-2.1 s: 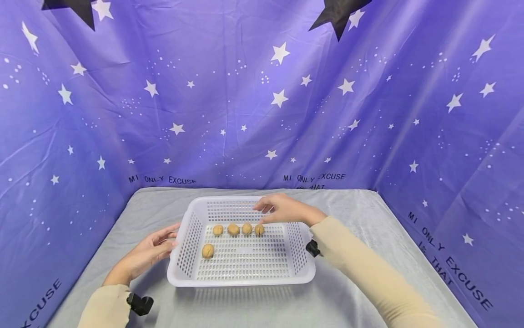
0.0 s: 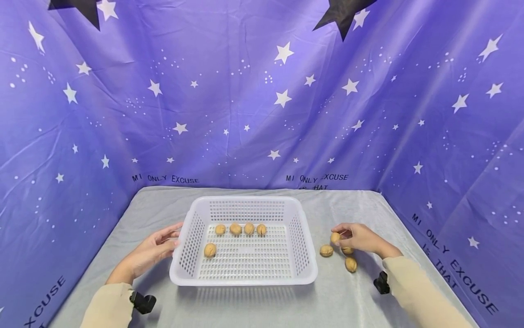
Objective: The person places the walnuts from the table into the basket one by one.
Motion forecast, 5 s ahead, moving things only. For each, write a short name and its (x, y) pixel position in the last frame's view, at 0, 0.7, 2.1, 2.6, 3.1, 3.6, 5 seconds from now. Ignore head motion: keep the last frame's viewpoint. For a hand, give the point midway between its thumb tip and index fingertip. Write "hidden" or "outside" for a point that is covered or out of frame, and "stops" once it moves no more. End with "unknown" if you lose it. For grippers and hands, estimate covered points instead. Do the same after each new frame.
light brown walnut: (336, 238) (320, 213) (233, 239) (226, 248) stops
right hand: (338, 239) (322, 213) (235, 243) (226, 251) (223, 251) (233, 237) (325, 237)

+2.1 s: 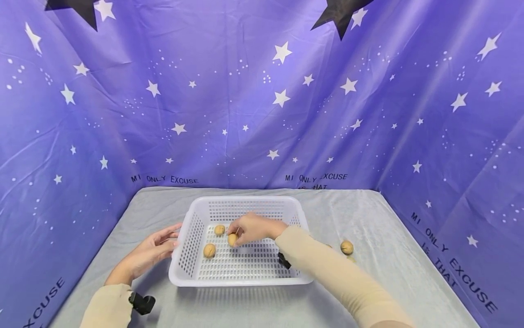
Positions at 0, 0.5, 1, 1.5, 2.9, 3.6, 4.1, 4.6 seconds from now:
light brown walnut: (232, 240) (225, 248) stops
light brown walnut: (325, 250) (325, 250) (325, 250) (325, 250) (325, 250) (326, 248) (323, 220) (284, 218)
right hand: (234, 243) (225, 251) (223, 251) (232, 237) (324, 237) (328, 249) (326, 222) (286, 220)

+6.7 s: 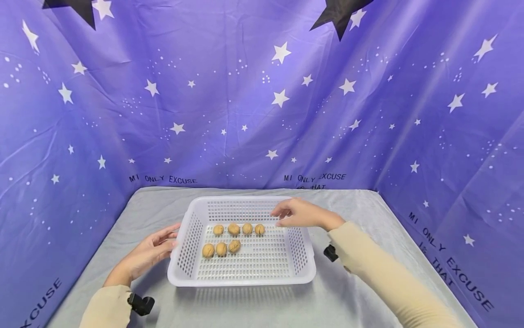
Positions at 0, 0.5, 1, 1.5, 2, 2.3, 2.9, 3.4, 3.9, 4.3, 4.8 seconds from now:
light brown walnut: (346, 247) (346, 247) (345, 247) (339, 228) (305, 212) (276, 218) (250, 242) stops
right hand: (278, 222) (328, 228) (346, 246) (340, 228) (305, 212) (277, 220) (250, 246) (250, 243) (272, 224) (311, 225) (342, 256)

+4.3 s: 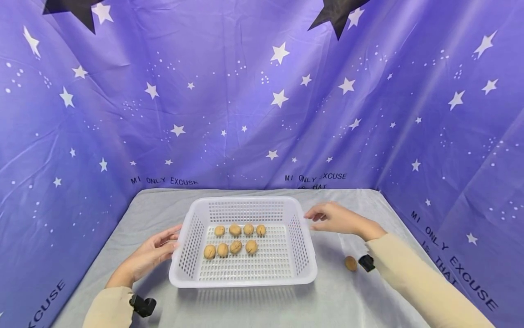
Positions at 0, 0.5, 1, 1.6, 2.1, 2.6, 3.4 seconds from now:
light brown walnut: (350, 263) (350, 263) (349, 260) (312, 219) (271, 223) (262, 240) (265, 245)
right hand: (312, 224) (344, 255) (348, 261) (312, 222) (271, 226) (263, 244) (264, 239)

